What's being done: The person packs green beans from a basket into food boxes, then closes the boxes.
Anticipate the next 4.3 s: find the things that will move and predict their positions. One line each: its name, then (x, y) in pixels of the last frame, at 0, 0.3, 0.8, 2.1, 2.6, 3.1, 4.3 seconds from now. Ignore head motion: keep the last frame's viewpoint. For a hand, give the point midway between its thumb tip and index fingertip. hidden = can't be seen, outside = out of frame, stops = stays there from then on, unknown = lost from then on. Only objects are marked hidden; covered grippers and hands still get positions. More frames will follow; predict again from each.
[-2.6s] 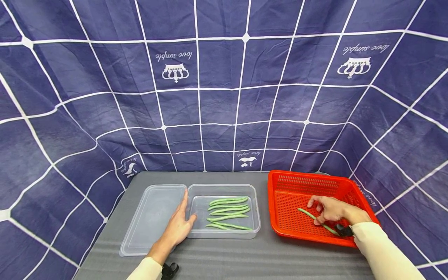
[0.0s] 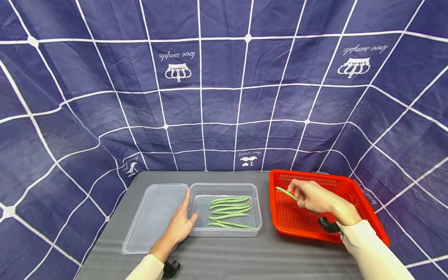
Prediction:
green bean: (297, 199) (291, 197) (281, 198) (251, 203) (239, 205) (234, 206) (230, 208)
right hand: (295, 201) (289, 199) (278, 199) (248, 206) (239, 208) (233, 209) (226, 210)

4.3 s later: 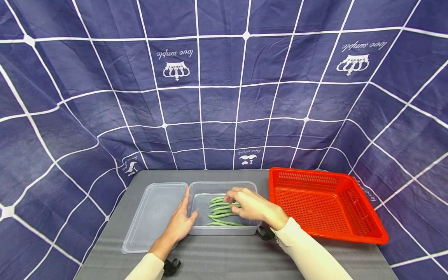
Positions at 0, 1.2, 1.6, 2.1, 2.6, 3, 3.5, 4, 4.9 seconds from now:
clear plastic box lid: (155, 216) (155, 216) (155, 216) (157, 215) (155, 214) (150, 206) (149, 191) (151, 179) (166, 171)
left hand: (188, 202) (155, 200) (140, 201) (139, 202) (137, 200) (124, 193) (116, 185) (118, 177) (134, 175)
right hand: (226, 208) (169, 221) (156, 211) (160, 206) (159, 206) (155, 202) (165, 187) (173, 180) (194, 171)

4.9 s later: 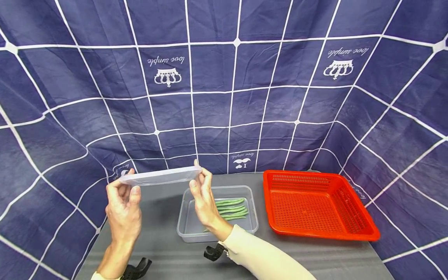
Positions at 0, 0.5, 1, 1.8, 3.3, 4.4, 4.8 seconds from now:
clear plastic box lid: (160, 177) (175, 185) (187, 190) (197, 195) (209, 201) (219, 204) (218, 205)
left hand: (127, 183) (153, 193) (168, 205) (178, 209) (159, 202) (177, 212) (176, 213)
right hand: (189, 177) (203, 177) (213, 182) (222, 191) (244, 195) (245, 214) (242, 217)

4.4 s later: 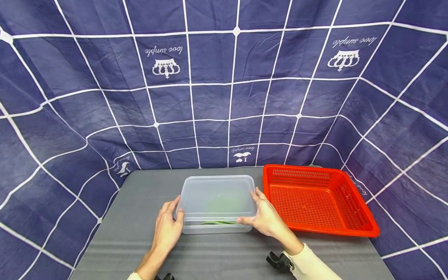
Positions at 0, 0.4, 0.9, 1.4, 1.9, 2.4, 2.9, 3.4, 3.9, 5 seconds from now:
left hand: (175, 206) (174, 206) (174, 209) (173, 213) (174, 215) (175, 217) (186, 202) (197, 192) (196, 192) (200, 196)
right hand: (243, 208) (241, 212) (239, 213) (238, 214) (237, 215) (237, 216) (235, 197) (233, 190) (231, 190) (232, 195)

